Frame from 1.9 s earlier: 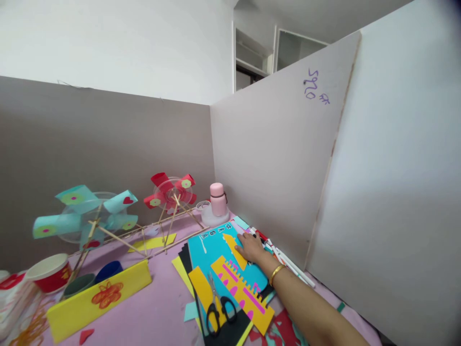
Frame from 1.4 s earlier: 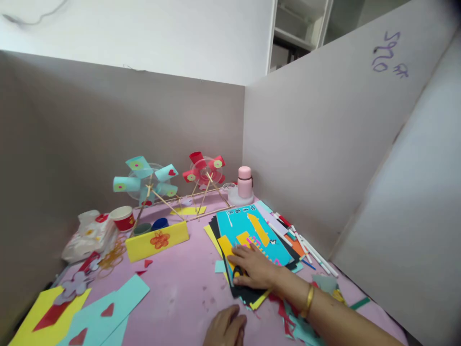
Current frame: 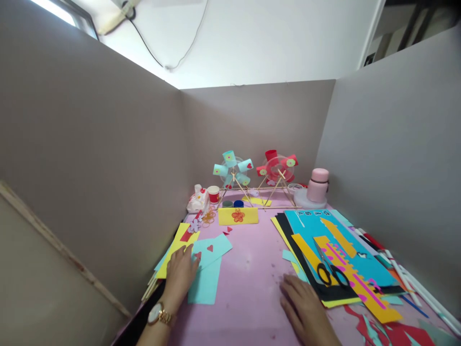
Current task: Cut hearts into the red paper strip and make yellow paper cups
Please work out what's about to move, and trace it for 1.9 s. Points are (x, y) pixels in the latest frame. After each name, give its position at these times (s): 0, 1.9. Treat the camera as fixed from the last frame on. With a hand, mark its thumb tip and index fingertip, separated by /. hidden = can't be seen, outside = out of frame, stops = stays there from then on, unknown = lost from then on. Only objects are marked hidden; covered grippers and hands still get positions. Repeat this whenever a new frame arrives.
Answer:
yellow paper strip with orange butterfly drawing: (238, 216) (270, 263)
left hand: (197, 256)/(194, 246) (253, 263)/(250, 265)

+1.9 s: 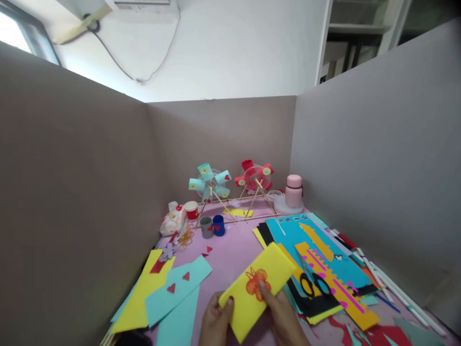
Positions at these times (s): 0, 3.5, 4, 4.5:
yellow paper strip with orange butterfly drawing: (256, 287) (265, 330) (271, 340) (278, 339)

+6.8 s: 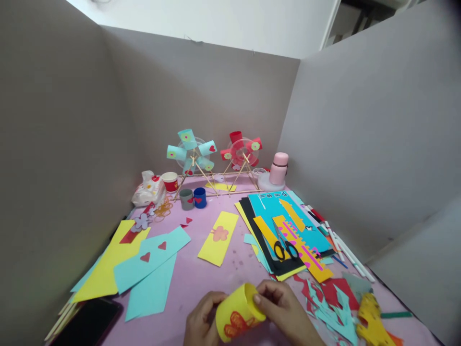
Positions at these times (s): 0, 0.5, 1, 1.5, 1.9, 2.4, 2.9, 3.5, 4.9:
right hand: (253, 296)/(253, 305) (250, 292)/(254, 304) (245, 298)/(252, 307) (251, 288)/(254, 293) (252, 284)/(253, 290) (253, 284)/(252, 287) (250, 294)/(247, 297) (246, 296)/(249, 307) (259, 274)/(255, 287)

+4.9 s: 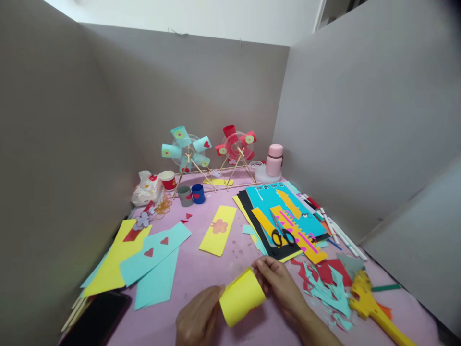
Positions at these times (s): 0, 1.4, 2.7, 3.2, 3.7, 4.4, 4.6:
yellow paper strip with orange butterfly drawing: (241, 296) (240, 280) (238, 275) (235, 274) stops
left hand: (215, 305)/(224, 293) (230, 285)/(235, 297) unknown
right hand: (256, 260)/(253, 272) (250, 272)/(258, 290) (251, 271)/(253, 287) (251, 272)/(248, 283) (250, 280)/(246, 287) (247, 274)/(251, 288) (248, 273)/(250, 286)

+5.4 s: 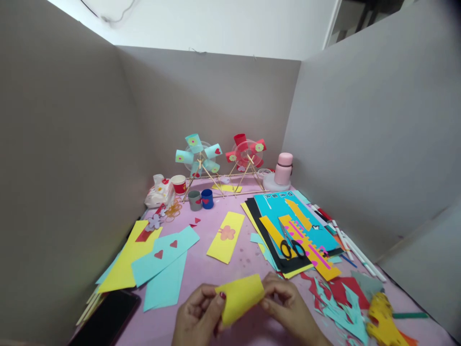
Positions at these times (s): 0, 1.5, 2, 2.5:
yellow hot glue gun: (385, 322) (387, 312) (393, 320) (343, 296)
right hand: (259, 308)/(260, 311) (392, 326)/(384, 300) (401, 340)/(391, 320) (346, 304)/(322, 292)

